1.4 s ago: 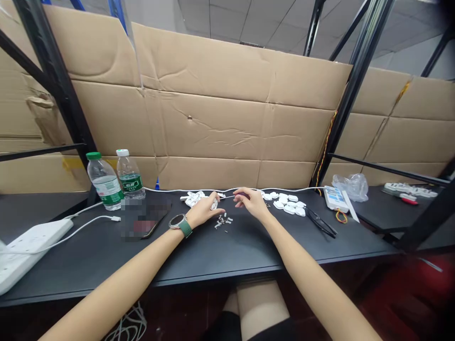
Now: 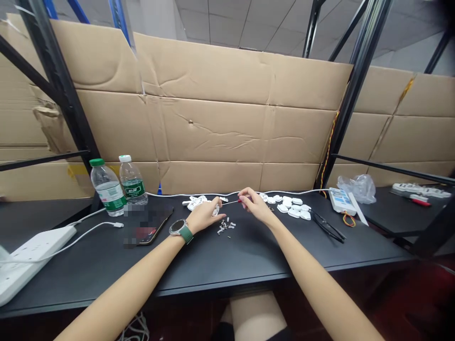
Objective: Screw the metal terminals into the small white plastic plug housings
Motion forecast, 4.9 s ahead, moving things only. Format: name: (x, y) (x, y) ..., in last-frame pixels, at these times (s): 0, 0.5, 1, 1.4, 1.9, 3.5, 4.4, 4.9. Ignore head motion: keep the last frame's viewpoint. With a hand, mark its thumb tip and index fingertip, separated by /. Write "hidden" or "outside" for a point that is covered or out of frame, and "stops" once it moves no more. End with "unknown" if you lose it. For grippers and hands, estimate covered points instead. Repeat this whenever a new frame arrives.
small red-handled screwdriver: (240, 200) (237, 200) (239, 199) (239, 199) (243, 194) (249, 195) (243, 196) (243, 195)
right hand: (240, 197)/(239, 198) (240, 199)/(236, 197) (239, 199)/(242, 197) (244, 192)/(237, 195) (243, 195)/(242, 194) (248, 190)/(247, 192) (242, 194)/(242, 197) (243, 193)/(242, 197)

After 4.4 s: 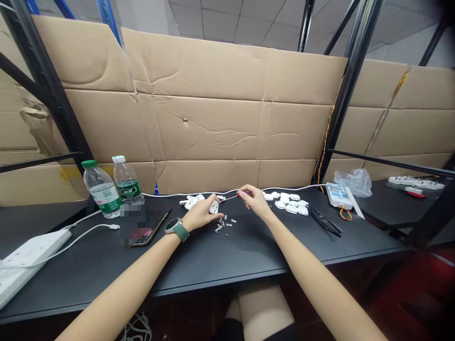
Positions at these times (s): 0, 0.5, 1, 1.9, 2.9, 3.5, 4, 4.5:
small red-handled screwdriver: (240, 194) (239, 193) (236, 197) (239, 192) hidden (235, 199) (235, 199) (232, 202)
left hand: (224, 215)/(219, 205) (224, 213)/(219, 204) (221, 212)/(217, 204) (222, 211)/(220, 202) (216, 211)/(218, 205) stops

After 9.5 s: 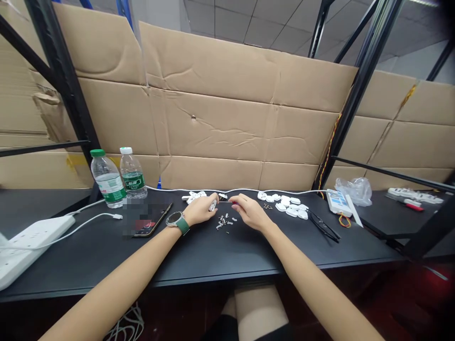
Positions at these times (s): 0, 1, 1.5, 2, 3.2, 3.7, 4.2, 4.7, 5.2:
small red-handled screwdriver: (232, 203) (232, 203) (235, 202) (236, 202) (238, 199) (243, 198) (243, 197) (248, 195) (244, 196)
right hand: (236, 205)/(229, 203) (242, 208)/(232, 207) (237, 202)/(234, 199) (236, 204)/(235, 202) (239, 201)/(238, 200) (244, 198)/(244, 196) (245, 197)/(245, 197) (247, 194)/(246, 192) (246, 196)/(243, 195)

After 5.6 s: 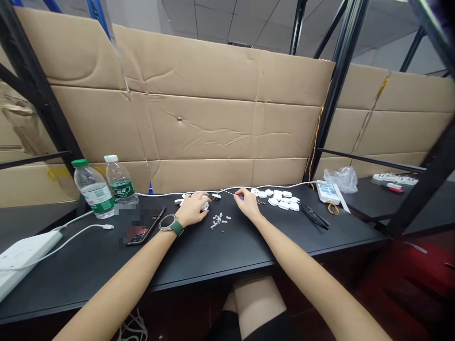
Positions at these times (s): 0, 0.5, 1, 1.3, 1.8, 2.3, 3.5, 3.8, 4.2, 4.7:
small red-handled screwdriver: (235, 195) (229, 194) (227, 190) (226, 195) (225, 195) (225, 197) (225, 200) (226, 201) (226, 200) (224, 195)
white plastic plug housing: (216, 196) (216, 196) (216, 196) (216, 196) (216, 196) (216, 196) (216, 199) (218, 203) (218, 202) (208, 201)
left hand: (205, 209)/(210, 204) (204, 207)/(208, 206) (209, 208)/(212, 197) (210, 209)/(211, 197) (207, 197)/(207, 197) (206, 203)/(208, 199) (211, 202)/(216, 197) (216, 205)/(216, 200) (221, 210)/(220, 199) (213, 204)/(210, 195)
right hand: (235, 195)/(234, 196) (234, 195)/(227, 196) (234, 195)/(224, 190) (235, 196)/(224, 196) (234, 197)/(224, 197) (236, 198)/(224, 198) (221, 202)/(222, 203) (221, 202)/(224, 203) (222, 202)/(222, 201) (226, 196)/(224, 199)

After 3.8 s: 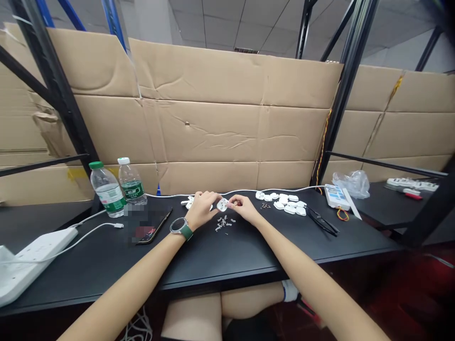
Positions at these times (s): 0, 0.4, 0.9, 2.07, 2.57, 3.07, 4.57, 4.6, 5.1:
white plastic plug housing: (223, 205) (222, 205) (213, 203) (209, 207) (210, 204) (209, 202) (211, 205) stops
left hand: (221, 207)/(222, 202) (227, 213)/(226, 201) (219, 206)/(216, 197) (217, 211)/(215, 205) (214, 209)/(215, 201) (214, 208)/(213, 202) (217, 211)/(214, 205) stops

